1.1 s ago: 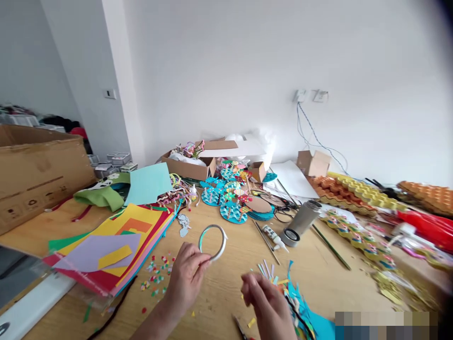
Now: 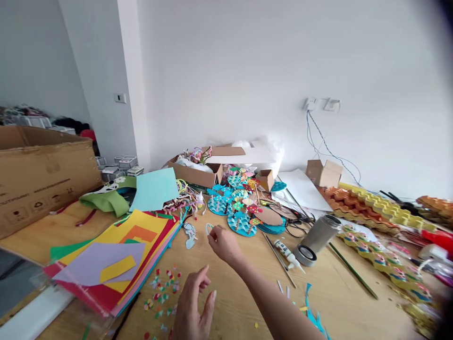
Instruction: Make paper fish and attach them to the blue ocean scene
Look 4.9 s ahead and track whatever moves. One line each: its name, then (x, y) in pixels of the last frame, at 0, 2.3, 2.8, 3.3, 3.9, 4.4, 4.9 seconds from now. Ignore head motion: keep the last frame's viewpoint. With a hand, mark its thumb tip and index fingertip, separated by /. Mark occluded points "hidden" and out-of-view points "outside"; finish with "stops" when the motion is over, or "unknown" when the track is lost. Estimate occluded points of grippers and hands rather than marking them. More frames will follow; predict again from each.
round cardboard disc: (269, 216) (258, 257) (238, 301) (241, 306) (241, 302) (250, 317) (231, 295)
right hand: (211, 236)/(210, 240) (285, 266)/(272, 266) (268, 322)/(259, 332) (273, 333)/outside outside/(283, 324) outside outside

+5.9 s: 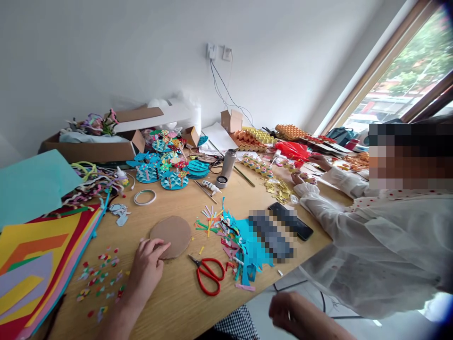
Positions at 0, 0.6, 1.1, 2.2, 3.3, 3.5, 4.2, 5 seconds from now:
larger blue paper piece with curved edge: (246, 232) (246, 232) (246, 232) (247, 229) (223, 203) (188, 236) (177, 240) (178, 241)
left hand: (155, 257)/(171, 244) (154, 256)/(168, 242) (154, 255)/(167, 241) (154, 255)/(167, 242) (160, 248)/(168, 238) (160, 243)/(165, 233) (162, 252)/(169, 242) (162, 254)/(173, 247)
right hand: (275, 301)/(268, 309) (255, 219)/(257, 206) (259, 224)/(255, 205) (248, 224)/(242, 219) (236, 193)/(237, 192) (195, 208)/(198, 208) (176, 217)/(179, 217) (180, 220)/(181, 216)

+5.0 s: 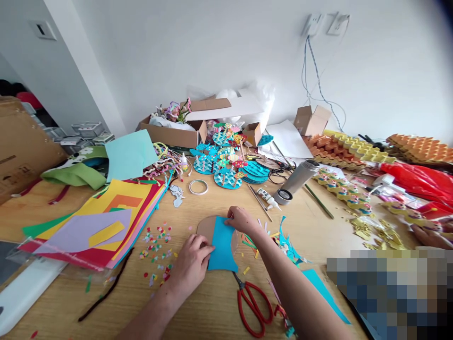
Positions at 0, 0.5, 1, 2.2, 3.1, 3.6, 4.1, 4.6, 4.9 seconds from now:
small blue paper piece: hidden hidden hidden hidden (312, 283) (315, 283) (310, 249) (233, 229) (297, 268)
right hand: (227, 223)/(228, 219) (225, 221)/(229, 218) (228, 223)/(228, 219) (219, 255)/(221, 233) (318, 288)/(310, 275) (319, 283)/(314, 275) (317, 240)/(316, 244) (238, 220)/(239, 222) (292, 253)/(293, 256)

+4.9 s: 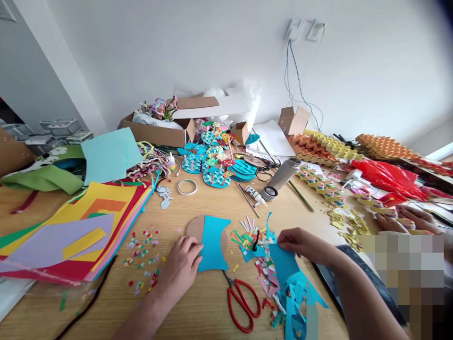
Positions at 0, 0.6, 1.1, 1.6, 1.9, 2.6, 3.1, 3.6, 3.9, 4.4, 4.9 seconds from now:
round cardboard disc: (200, 234) (200, 234) (200, 234) (207, 240) (206, 240) (203, 255) (205, 269) (204, 256) (201, 252) (201, 248) (201, 242)
larger blue paper piece with curved edge: (213, 244) (212, 244) (297, 275) (296, 288) stops
left hand: (198, 255)/(207, 247) (198, 253)/(207, 244) (201, 253)/(204, 239) (204, 265)/(205, 240) (200, 263)/(205, 240) (187, 236)/(186, 238) (191, 244)/(189, 247) (189, 240)/(187, 249) (186, 237)/(182, 248) (180, 235)/(187, 221) (175, 233)/(182, 217)
right hand: (278, 247)/(279, 250) (220, 233)/(220, 217) (303, 245)/(301, 250) (264, 245)/(261, 235) (217, 241)/(214, 220) (216, 240)/(215, 231) (210, 232)/(213, 245) (215, 222)/(217, 236) (215, 232)/(218, 243) (225, 274)/(209, 264) (228, 264)/(215, 251)

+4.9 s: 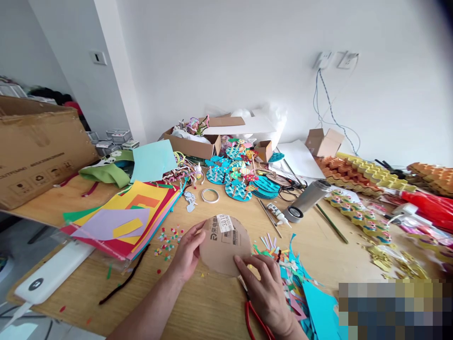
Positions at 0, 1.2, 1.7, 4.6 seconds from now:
left hand: (204, 231)/(209, 220) (214, 253)/(217, 250) (212, 251)/(217, 253) outside
right hand: (249, 272)/(238, 257) (225, 257)/(232, 243) (233, 226)/(243, 205) (176, 222)/(176, 224)

